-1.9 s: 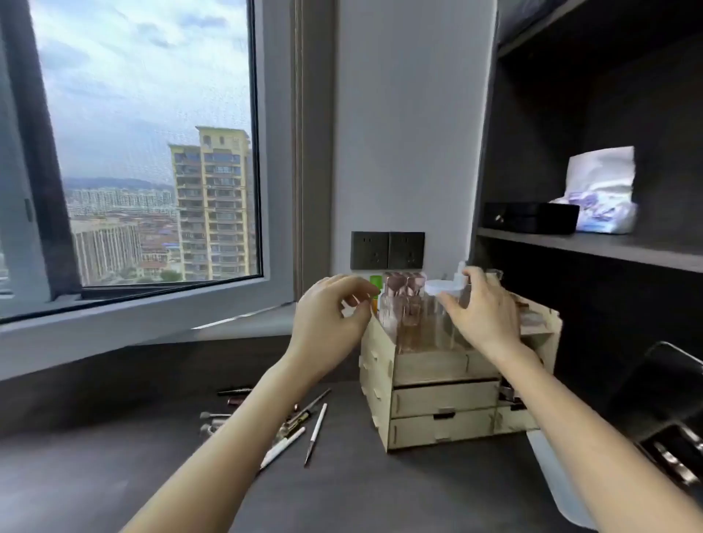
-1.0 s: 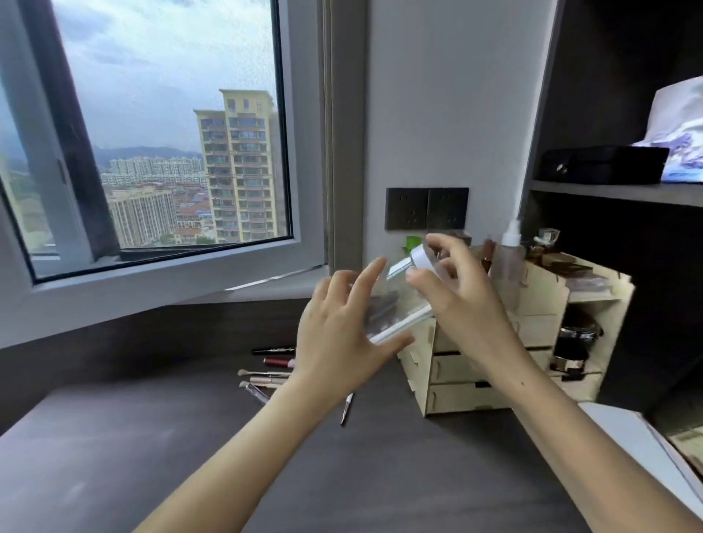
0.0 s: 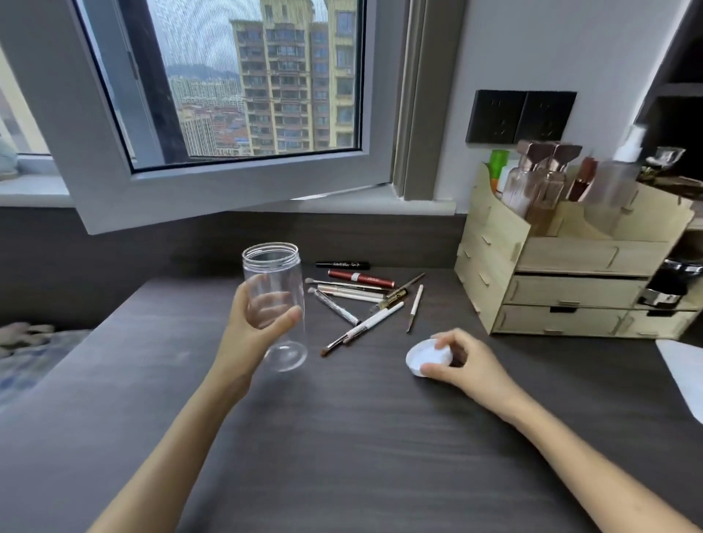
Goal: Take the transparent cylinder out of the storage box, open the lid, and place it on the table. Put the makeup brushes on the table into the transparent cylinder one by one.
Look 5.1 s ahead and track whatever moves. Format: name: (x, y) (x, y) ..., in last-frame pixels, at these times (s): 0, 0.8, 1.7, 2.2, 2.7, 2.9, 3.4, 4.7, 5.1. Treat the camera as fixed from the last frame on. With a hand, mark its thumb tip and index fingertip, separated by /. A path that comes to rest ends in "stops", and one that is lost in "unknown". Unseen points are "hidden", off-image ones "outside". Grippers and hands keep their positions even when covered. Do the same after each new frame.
transparent cylinder jar: (276, 308) (268, 300) (293, 313) (274, 297) (283, 299) (292, 311) (282, 301) (288, 304) (278, 297)
white round lid: (428, 358) (400, 354) stops
short gold makeup brush: (390, 300) (384, 308) (311, 315) (271, 319) (276, 319) (280, 327) (272, 322) hidden hidden
silver makeup pen: (335, 307) (335, 307) (335, 307) (332, 305) (329, 284) (310, 303) hidden hidden hidden
red makeup tube: (360, 278) (360, 278) (360, 278) (360, 278) (360, 278) (360, 278) (349, 275) (291, 313) (277, 315)
left hand: (303, 309)/(274, 274) (293, 309)/(259, 279) (304, 334)/(281, 287) (282, 322)/(253, 278) (290, 323)/(263, 277) (294, 329)/(275, 283) (285, 322)/(262, 281) (298, 324)/(268, 279) (285, 322)/(254, 278)
right hand: (418, 372)/(435, 353) (393, 291)/(390, 299) (317, 305)/(315, 305) (337, 312)/(349, 315) (355, 283)/(353, 281) (334, 302)/(333, 296) (369, 268)/(364, 266) (300, 288)/(301, 307) (366, 253)/(354, 267)

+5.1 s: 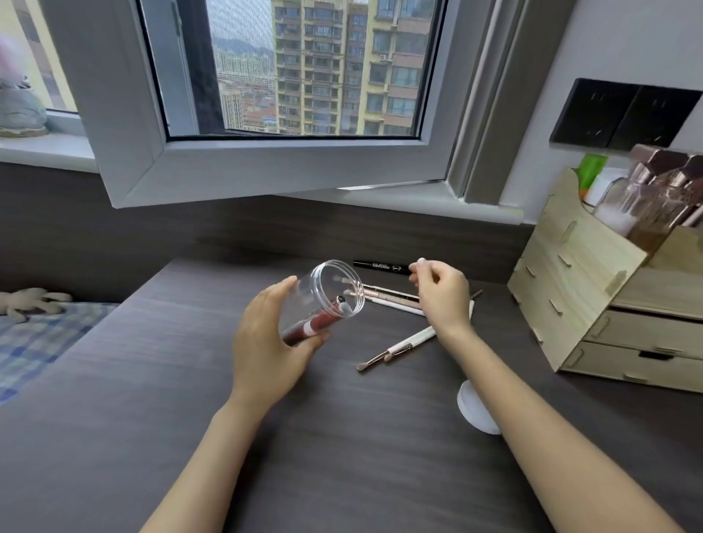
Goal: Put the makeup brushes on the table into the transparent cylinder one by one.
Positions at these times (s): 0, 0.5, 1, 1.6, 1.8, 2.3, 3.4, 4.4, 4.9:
transparent cylinder jar: (320, 303) (321, 301) (324, 303) (328, 311) (315, 300) (321, 301) (323, 306) (319, 301) (331, 312)
red makeup tube: (315, 323) (304, 315) (311, 327) (338, 334) (320, 324) (321, 316) (330, 327) (323, 315) (329, 331)
thick black makeup pen: (382, 266) (374, 269) (404, 261) (311, 336) (298, 326) (303, 325) (306, 324) (302, 318) (312, 329)
thin black and silver pencil: (391, 291) (391, 291) (391, 291) (391, 291) (391, 291) (381, 286) (351, 298) hidden hidden
thin bronze eyebrow pencil: (476, 295) (476, 295) (476, 295) (476, 295) (476, 295) (476, 295) (476, 295) (449, 260) (343, 292)
left hand: (325, 333)/(295, 279) (328, 332)/(294, 277) (333, 333)/(301, 278) (333, 341)/(302, 284) (323, 331)/(287, 277) (326, 334)/(295, 279) (332, 337)/(300, 282) (328, 334)/(294, 279) (334, 344)/(310, 283)
right hand: (422, 261)/(405, 275) (391, 270)/(393, 268) (409, 254)/(420, 248) (428, 291)/(407, 292) (418, 293)/(411, 297) (402, 291)/(406, 298) (367, 290)/(354, 290) (444, 271)/(448, 270) (399, 301)/(362, 291)

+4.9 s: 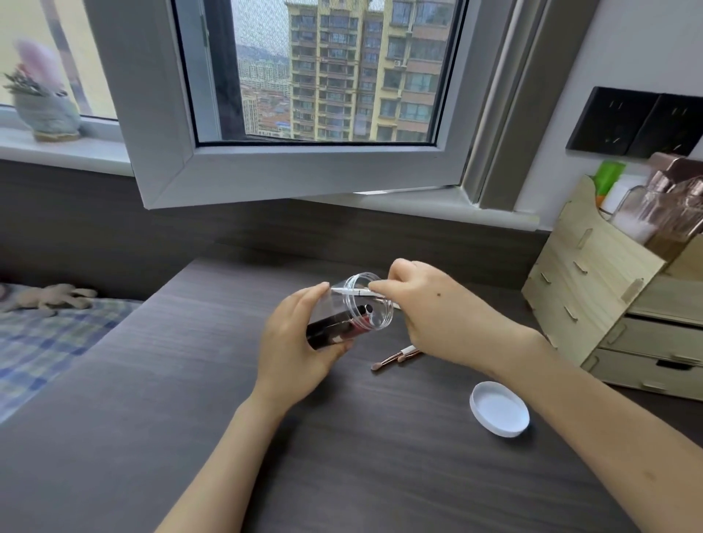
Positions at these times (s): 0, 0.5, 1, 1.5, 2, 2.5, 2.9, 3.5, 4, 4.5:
transparent cylinder jar: (347, 312) (333, 298) (342, 305) (346, 307) (351, 310) (350, 310) (354, 313) (344, 305) (341, 303) (357, 316)
red makeup tube: (351, 326) (338, 315) (348, 322) (351, 324) (356, 330) (355, 329) (357, 332) (347, 323) (346, 320) (360, 336)
thick black makeup pen: (331, 326) (317, 319) (325, 325) (329, 325) (331, 335) (333, 333) (334, 336) (326, 327) (323, 325) (337, 339)
white makeup brush, rose-gold ferrule: (410, 355) (410, 355) (423, 354) (504, 282) (378, 325) (351, 322) (352, 328) hidden hidden hidden
slim white makeup brush: (482, 337) (482, 337) (482, 337) (482, 337) (482, 337) (509, 348) (489, 271) (347, 316) hidden hidden
white makeup brush, brown tip: (392, 358) (392, 358) (392, 358) (392, 358) (392, 358) (392, 358) (392, 358) (392, 358) (408, 321) (450, 308)
left hand: (350, 343)/(327, 283) (343, 330)/(311, 277) (348, 337)/(320, 283) (350, 341)/(324, 284) (353, 346)/(331, 287) (353, 342)/(329, 284) (355, 344)/(333, 287) (348, 338)/(322, 282) (347, 335)/(318, 281) (357, 349)/(338, 289)
right hand: (414, 302)/(378, 292) (450, 291)/(443, 291) (444, 345)/(439, 356) (475, 273)/(474, 268) (400, 301)/(385, 296) (499, 352)/(490, 352) (508, 261)/(545, 246) (409, 304)/(403, 313) (404, 315)/(405, 320) (447, 277)/(479, 260)

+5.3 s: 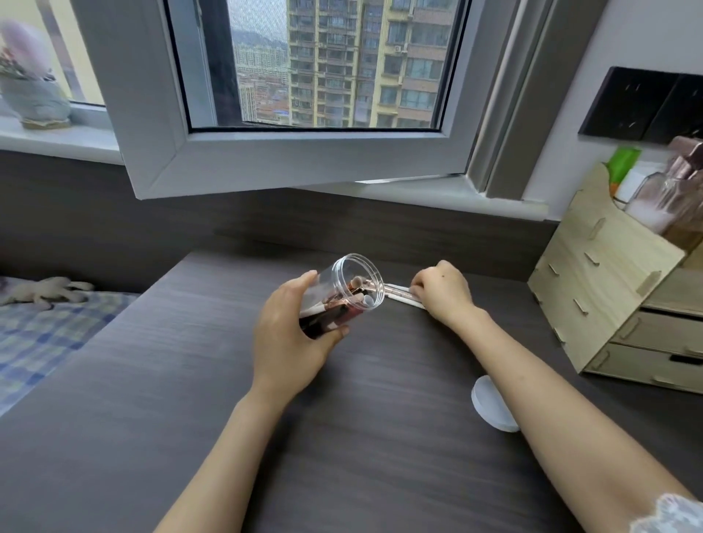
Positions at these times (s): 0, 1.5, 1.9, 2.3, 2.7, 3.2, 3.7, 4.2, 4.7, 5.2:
transparent cylinder jar: (339, 295) (343, 299) (331, 290) (348, 300) (347, 300) (343, 298) (341, 297) (357, 306) (352, 301) (394, 356)
white round lid: (494, 404) (494, 404) (494, 404) (494, 404) (494, 404) (494, 404) (494, 404) (494, 404) (494, 404) (516, 325)
red makeup tube: (344, 314) (347, 319) (338, 309) (354, 318) (353, 319) (350, 318) (348, 316) (363, 326) (359, 320) (395, 359)
thick black makeup pen: (322, 320) (325, 323) (316, 316) (330, 324) (329, 323) (326, 322) (325, 321) (338, 330) (335, 327) (374, 371)
white makeup brush, pale fluffy tip: (402, 299) (402, 299) (387, 293) (427, 247) (445, 248) (343, 298) (340, 298) hidden hidden hidden
long white makeup brush, pink tip: (397, 287) (397, 287) (397, 287) (397, 287) (397, 287) (397, 287) (393, 290) (395, 271) (363, 293) (391, 313)
left hand: (347, 329)/(316, 274) (350, 334)/(318, 277) (343, 324)/(305, 272) (354, 335)/(324, 277) (355, 335)/(325, 277) (351, 334)/(321, 277) (351, 334)/(319, 276) (363, 343)/(334, 281) (367, 341)/(332, 282) (412, 378)/(395, 329)
right hand: (415, 283)/(411, 286) (426, 275)/(420, 289) (401, 284)/(404, 285) (424, 237)/(430, 235) (453, 231)/(449, 230) (423, 236)/(398, 248) (413, 293)/(412, 288) (402, 254)/(393, 254) (451, 344)/(450, 323) (491, 319)/(493, 276)

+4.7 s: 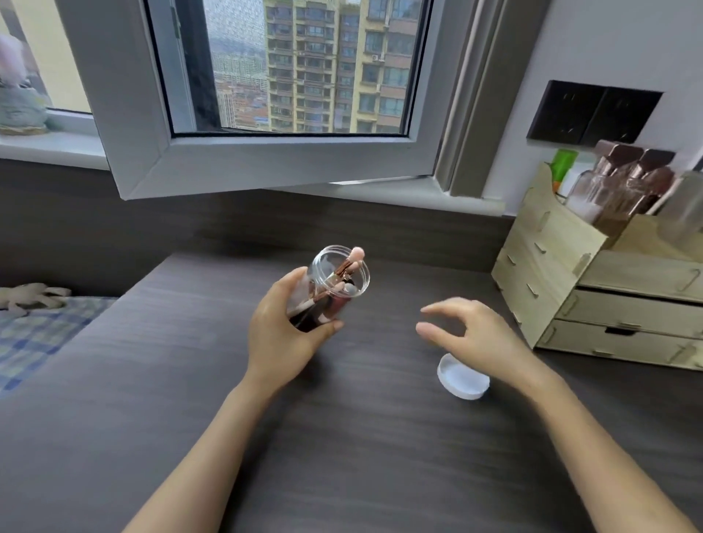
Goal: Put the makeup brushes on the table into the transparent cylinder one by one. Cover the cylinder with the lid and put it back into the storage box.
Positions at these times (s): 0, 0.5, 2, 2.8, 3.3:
transparent cylinder jar: (327, 288) (364, 333) (408, 369) (595, 248) outside
white round lid: (464, 377) (462, 297) (455, 334) (657, 166) outside
red makeup tube: (334, 306) (365, 336) (421, 380) (619, 246) outside
thick black makeup pen: (312, 312) (347, 347) (402, 372) (590, 247) (682, 193)
long white makeup brush, pink tip: (335, 278) (379, 306) hidden hidden hidden
left hand: (342, 324)/(308, 272) (380, 351)/(366, 310) (430, 399)/(412, 337) (642, 269)/(585, 221) outside
right hand: (416, 323)/(416, 306) (445, 295)/(447, 260) (402, 335)/(396, 255) (692, 233)/(631, 212) (662, 217)/outside

